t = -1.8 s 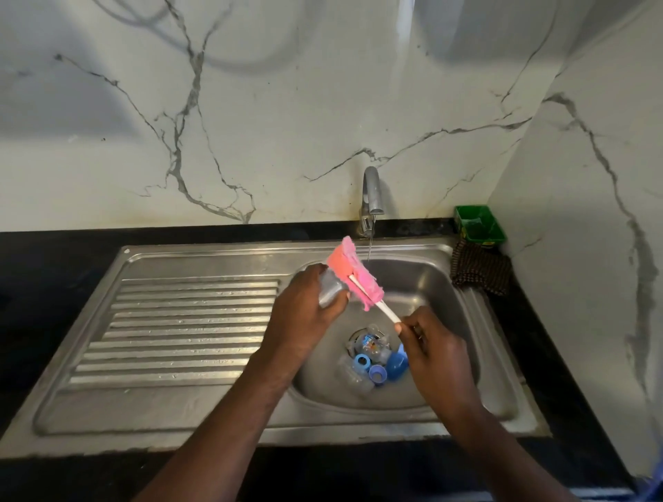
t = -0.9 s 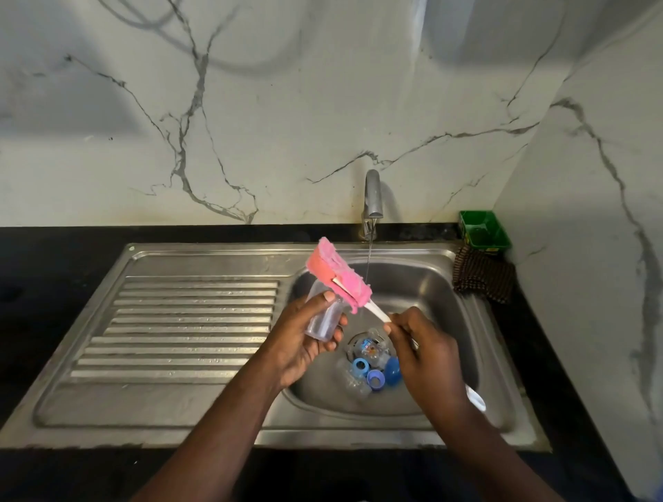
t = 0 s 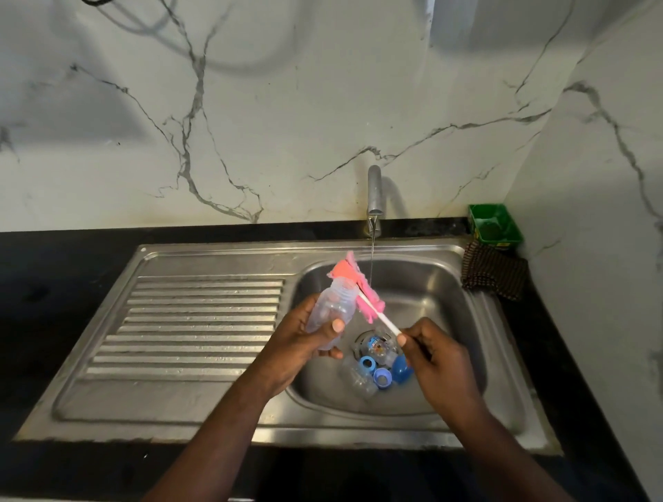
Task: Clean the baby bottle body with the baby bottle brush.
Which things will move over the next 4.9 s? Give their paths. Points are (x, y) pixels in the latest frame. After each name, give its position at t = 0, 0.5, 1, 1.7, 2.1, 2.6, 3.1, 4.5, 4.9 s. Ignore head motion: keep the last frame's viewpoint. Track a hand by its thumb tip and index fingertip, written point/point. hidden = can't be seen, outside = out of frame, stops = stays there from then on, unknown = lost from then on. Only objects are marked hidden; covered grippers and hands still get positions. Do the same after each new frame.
clear baby bottle body: (333, 312) (304, 302) (304, 327) (286, 276) (292, 278) (293, 276) (295, 280) (287, 302) (300, 312)
pink sponge bottle brush with white handle: (392, 326) (389, 331) (350, 309) (349, 307) (346, 315) (356, 311) (371, 307) (380, 324) (388, 322)
left hand: (346, 322)/(344, 296) (306, 299)/(315, 290) (306, 324)/(322, 314) (284, 301)/(277, 263) (290, 306)/(280, 269) (302, 291)/(290, 263) (302, 291)/(303, 270) (293, 316)/(298, 285) (298, 326)/(314, 297)
right hand: (401, 340)/(404, 350) (400, 344)/(405, 353) (362, 318)/(369, 329) (360, 321)/(365, 326) (360, 333)/(359, 336) (370, 333)/(366, 334) (382, 324)/(391, 328) (361, 339)/(345, 283) (388, 338)/(348, 308)

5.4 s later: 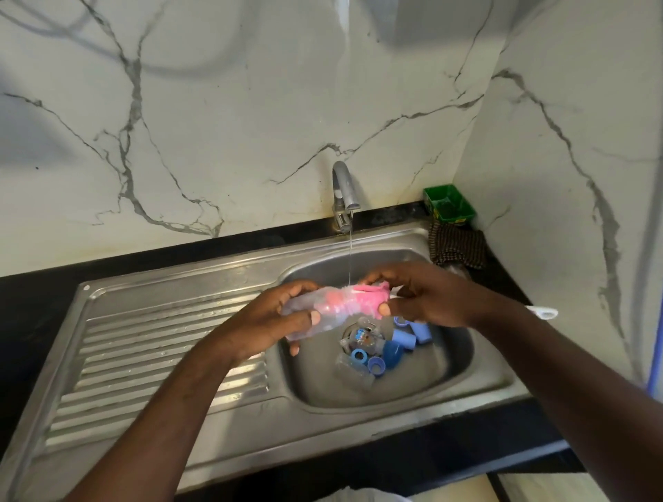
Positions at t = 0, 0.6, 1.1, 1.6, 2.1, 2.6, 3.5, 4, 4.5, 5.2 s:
clear baby bottle body: (318, 311) (310, 272) (325, 258) (336, 241) (321, 218) (304, 235) (289, 215) (283, 210) (306, 205) (317, 204)
pink sponge bottle brush with white handle: (385, 296) (384, 294) (386, 277) (391, 278) (379, 272) (367, 263) (355, 258) (353, 250) (362, 262) (379, 261)
left hand: (321, 319)/(327, 299) (313, 290)/(298, 251) (329, 279)/(319, 237) (333, 240)/(322, 212) (312, 207)/(318, 199) (297, 217)/(308, 223) (277, 197)/(286, 203) (269, 207)/(279, 198) (296, 197)/(304, 189) (311, 197)/(309, 171)
right hand: (380, 310)/(363, 289) (410, 300)/(417, 319) (396, 292)/(415, 294) (412, 297)/(396, 295) (401, 304)/(388, 311) (423, 286)/(414, 292) (395, 294)/(396, 294) (395, 287)/(410, 295) (371, 297)/(377, 312) (399, 291)/(400, 299)

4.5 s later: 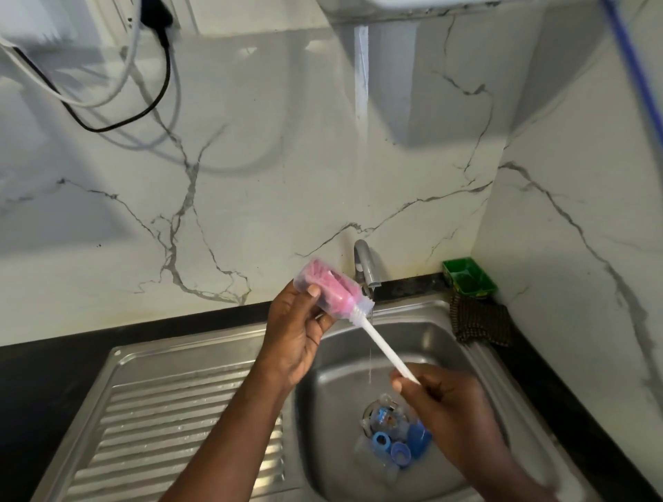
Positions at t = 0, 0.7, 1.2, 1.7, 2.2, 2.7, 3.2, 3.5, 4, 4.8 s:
clear baby bottle body: (333, 292) (342, 293) (352, 282) (358, 290) (355, 283) (366, 280) (361, 298) (360, 283) (369, 299) (366, 374)
pink sponge bottle brush with white handle: (384, 347) (400, 345) (405, 336) (420, 328) (415, 321) (421, 337) (424, 322) (416, 320) (427, 335) (506, 406)
left hand: (325, 289)/(330, 274) (338, 290)/(336, 260) (349, 280)/(336, 256) (356, 278)/(350, 267) (363, 279)/(331, 260) (366, 282)/(345, 261) (360, 282)/(356, 280) (360, 272)/(337, 266) (361, 285)/(360, 279) (356, 359)/(362, 369)
right hand: (395, 383)/(401, 401) (422, 378)/(424, 389) (418, 355)/(415, 381) (470, 343)/(461, 330) (446, 344)/(453, 304) (425, 360)/(436, 364) (478, 336)/(464, 335) (445, 349)/(437, 329) (436, 351)/(435, 344) (517, 417)/(515, 416)

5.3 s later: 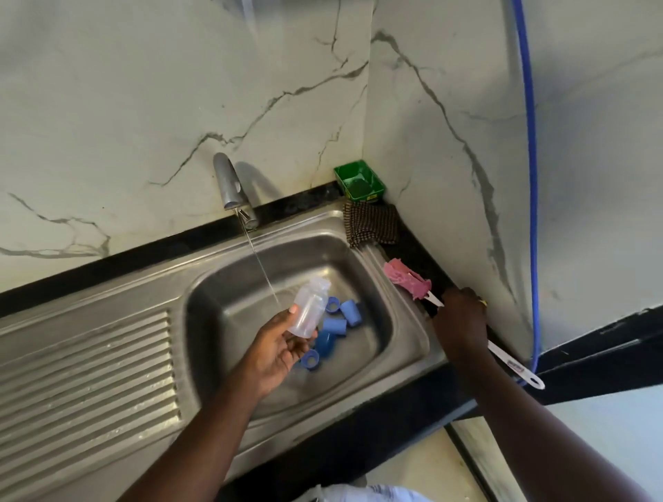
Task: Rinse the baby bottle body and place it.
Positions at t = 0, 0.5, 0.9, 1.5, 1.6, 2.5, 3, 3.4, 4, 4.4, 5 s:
clear baby bottle body: (310, 307) (277, 295) (251, 272) (254, 246) (255, 242) (253, 262) (250, 264) (257, 252) (251, 258) (245, 246) (248, 266)
pink sponge bottle brush with white handle: (437, 302) (415, 294) stops
left hand: (297, 310)/(310, 314) (277, 299)/(279, 292) (242, 265)/(246, 265) (248, 242)/(251, 237) (253, 245)/(251, 238) (254, 263)/(252, 257) (250, 271)/(242, 271) (252, 260)/(247, 254) (226, 262)/(229, 266) (224, 258)/(234, 260) (222, 260)/(234, 267)
right hand: (442, 314)/(447, 306) (316, 286)/(317, 281) (246, 264)/(246, 261) (245, 215)/(247, 231) (247, 214)/(245, 225) (251, 256)/(242, 243) (238, 270)/(239, 254) (254, 266)/(250, 240) (246, 265)/(248, 240) (239, 259)/(244, 233) (243, 270)/(247, 244)

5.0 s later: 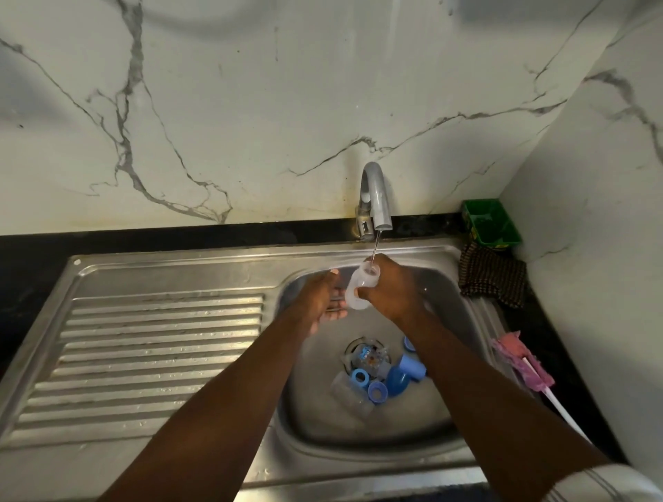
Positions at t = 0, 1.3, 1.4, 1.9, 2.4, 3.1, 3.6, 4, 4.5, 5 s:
clear baby bottle body: (363, 285) (378, 290) (379, 291) (366, 282) (365, 284) (362, 285) (369, 277) (374, 292) (378, 272) (373, 260)
left hand: (337, 269)/(344, 278) (377, 302)/(381, 273) (364, 305)/(370, 286) (339, 297)/(340, 289) (333, 288)/(337, 283) (336, 287)/(337, 281) (366, 274)/(361, 254) (374, 283)/(369, 284) (371, 282)/(370, 274) (351, 308)/(346, 286)
right hand: (357, 288)/(366, 261) (380, 268)/(372, 280) (374, 279)/(376, 279) (357, 286)/(365, 260) (359, 290)/(365, 261) (359, 288)/(363, 264) (368, 272)/(377, 264) (363, 307)/(374, 285) (383, 273)/(383, 263) (361, 269)/(373, 245)

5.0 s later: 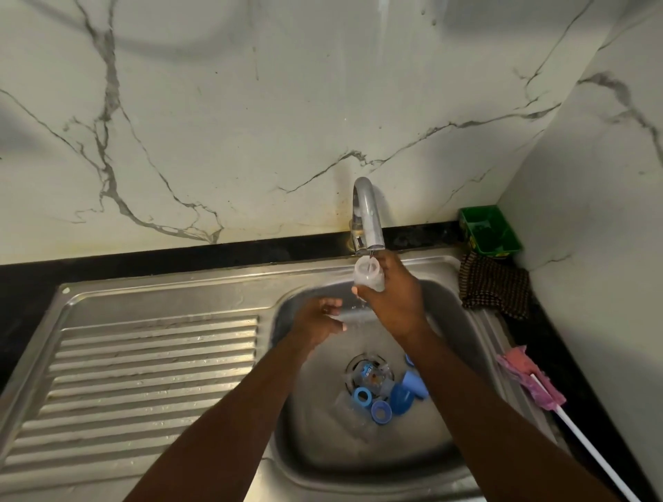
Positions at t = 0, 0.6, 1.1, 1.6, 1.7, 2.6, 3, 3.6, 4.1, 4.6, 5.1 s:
clear baby bottle body: (368, 278) (364, 283) (361, 300) (367, 317) (367, 333) (382, 325) (391, 343) (396, 344) (397, 344) (380, 357) (274, 363)
left hand: (347, 328)/(341, 304) (334, 278)/(342, 271) (359, 256)/(365, 253) (366, 277)/(371, 281) (359, 296)/(364, 300) (366, 240)/(355, 234) (363, 239)/(354, 235) (361, 242)/(355, 244) (357, 248)/(356, 254) (359, 338)/(363, 334) (258, 378)/(258, 375)
right hand: (355, 288)/(367, 263) (351, 294)/(362, 274) (348, 305)/(359, 286) (351, 307)/(360, 293) (345, 324)/(355, 312) (365, 308)/(377, 306) (370, 320)/(390, 314) (375, 324)/(393, 317) (372, 325)/(391, 329) (360, 332)/(373, 346) (270, 387)/(279, 339)

